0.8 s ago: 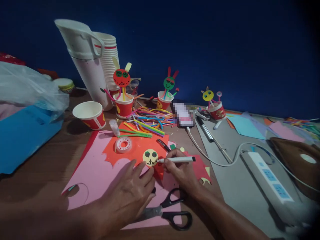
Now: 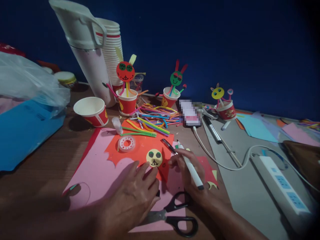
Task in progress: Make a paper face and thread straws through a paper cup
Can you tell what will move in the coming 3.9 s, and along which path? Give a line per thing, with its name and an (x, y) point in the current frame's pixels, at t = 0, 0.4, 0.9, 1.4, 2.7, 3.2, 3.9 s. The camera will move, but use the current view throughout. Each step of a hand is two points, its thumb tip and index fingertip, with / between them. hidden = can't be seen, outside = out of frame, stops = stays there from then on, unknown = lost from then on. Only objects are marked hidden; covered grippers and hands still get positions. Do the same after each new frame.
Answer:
white marker pen: (193, 171) (179, 171) (182, 169) (188, 161) (185, 162) (185, 163) (194, 164)
black marker cap: (158, 193) (157, 190) (156, 191) (155, 191) (155, 191) (155, 190) (135, 157)
left hand: (160, 196)/(157, 182) (159, 193)/(159, 184) (156, 191)/(160, 185) (157, 192)/(160, 184) (158, 195)/(156, 182) (159, 194)/(157, 181) (138, 160)/(141, 154)
right hand: (179, 161)/(176, 153) (170, 164)/(167, 157) (174, 167)/(167, 164) (177, 160)/(177, 160) (175, 159)/(172, 158) (173, 159)/(173, 159) (184, 159)/(183, 155)

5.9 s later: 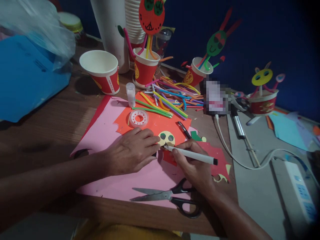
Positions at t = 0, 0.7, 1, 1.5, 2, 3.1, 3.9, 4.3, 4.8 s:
white marker pen: (192, 155) (191, 156) (192, 155) (191, 156) (191, 156) (202, 155) stops
right hand: (174, 150)/(177, 152) (173, 150)/(176, 153) (174, 150)/(177, 151) (174, 151)/(177, 154) (173, 152)/(176, 155) (182, 150)/(186, 151) stops

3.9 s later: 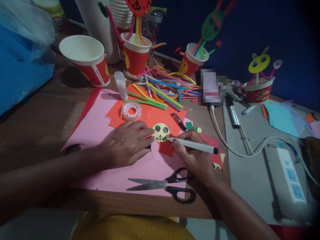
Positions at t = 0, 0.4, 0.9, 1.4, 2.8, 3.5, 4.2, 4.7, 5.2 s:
white marker pen: (193, 145) (193, 146) (194, 146) (193, 145) (194, 144) (198, 144) (186, 147) (185, 148) (214, 134)
right hand: (175, 141)/(178, 142) (175, 142)/(179, 145) (175, 142)/(179, 144) (174, 140)/(178, 143) (175, 141)/(178, 144) (178, 140)/(181, 142) (166, 143)/(169, 143) (166, 144)/(170, 146) (195, 127)/(197, 126)

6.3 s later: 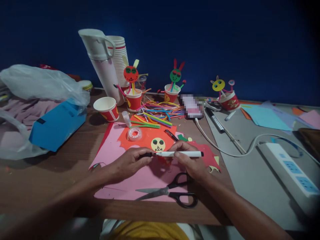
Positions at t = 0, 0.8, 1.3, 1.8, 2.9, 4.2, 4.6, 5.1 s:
white marker pen: (180, 154) (177, 164) (175, 173) (172, 176) (158, 168) stops
black marker cap: (148, 155) (149, 166) (148, 173) (147, 174) (140, 166) stops
round pale yellow paper face: (158, 145) (158, 145) (158, 145) (158, 145) (158, 145) (159, 145) (159, 147) (159, 137)
left hand: (151, 158)/(155, 158) (151, 173)/(158, 176) (150, 180)/(147, 186) (152, 181)/(141, 186) (148, 151)/(151, 154) (147, 148)/(149, 150) (156, 143)/(152, 155) (154, 137)/(150, 146)
right hand: (174, 152)/(171, 153) (167, 169)/(165, 165) (166, 180)/(159, 173) (161, 183)/(153, 179) (163, 151)/(159, 142) (158, 151)/(155, 137) (158, 151)/(155, 137) (175, 127)/(169, 127)

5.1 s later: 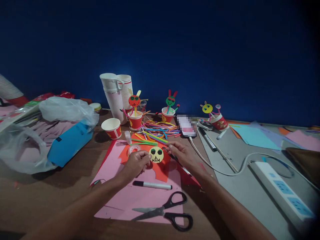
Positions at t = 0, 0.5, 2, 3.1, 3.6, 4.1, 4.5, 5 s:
round pale yellow paper face: (156, 155) (158, 150) (154, 147) (156, 160) (153, 156) stops
bunch of green and yellow straws: (144, 141) (144, 141) (144, 141) (144, 141) (151, 140) (159, 138) (162, 135) (162, 148)
red and white paper cup: (112, 128) (112, 128) (112, 128) (112, 128) (112, 128) (116, 138) (121, 148) (151, 178)
left hand: (152, 155)/(148, 163) (154, 152)/(151, 159) (150, 154)/(148, 161) (152, 164)/(154, 170) (106, 127)/(102, 122) unknown
right hand: (170, 145)/(165, 146) (163, 151)/(165, 155) (181, 153)/(180, 154) (159, 145)/(159, 145) unknown

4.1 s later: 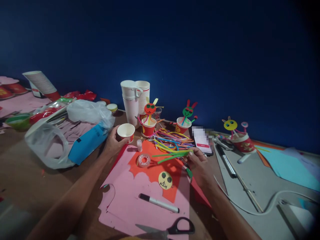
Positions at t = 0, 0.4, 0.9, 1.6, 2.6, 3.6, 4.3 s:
bunch of green and yellow straws: (173, 155) (177, 158) (180, 185) (165, 193) (163, 193) (166, 187) (176, 173)
red and white paper cup: (129, 145) (132, 158) (158, 196) (155, 193) hidden (153, 185) (168, 174)
right hand: (188, 152)/(189, 152) (197, 152)/(196, 150) (199, 175)/(199, 166) (180, 191)/(177, 182) (177, 196)/(175, 189) (181, 190)/(178, 183) (186, 175)/(183, 174)

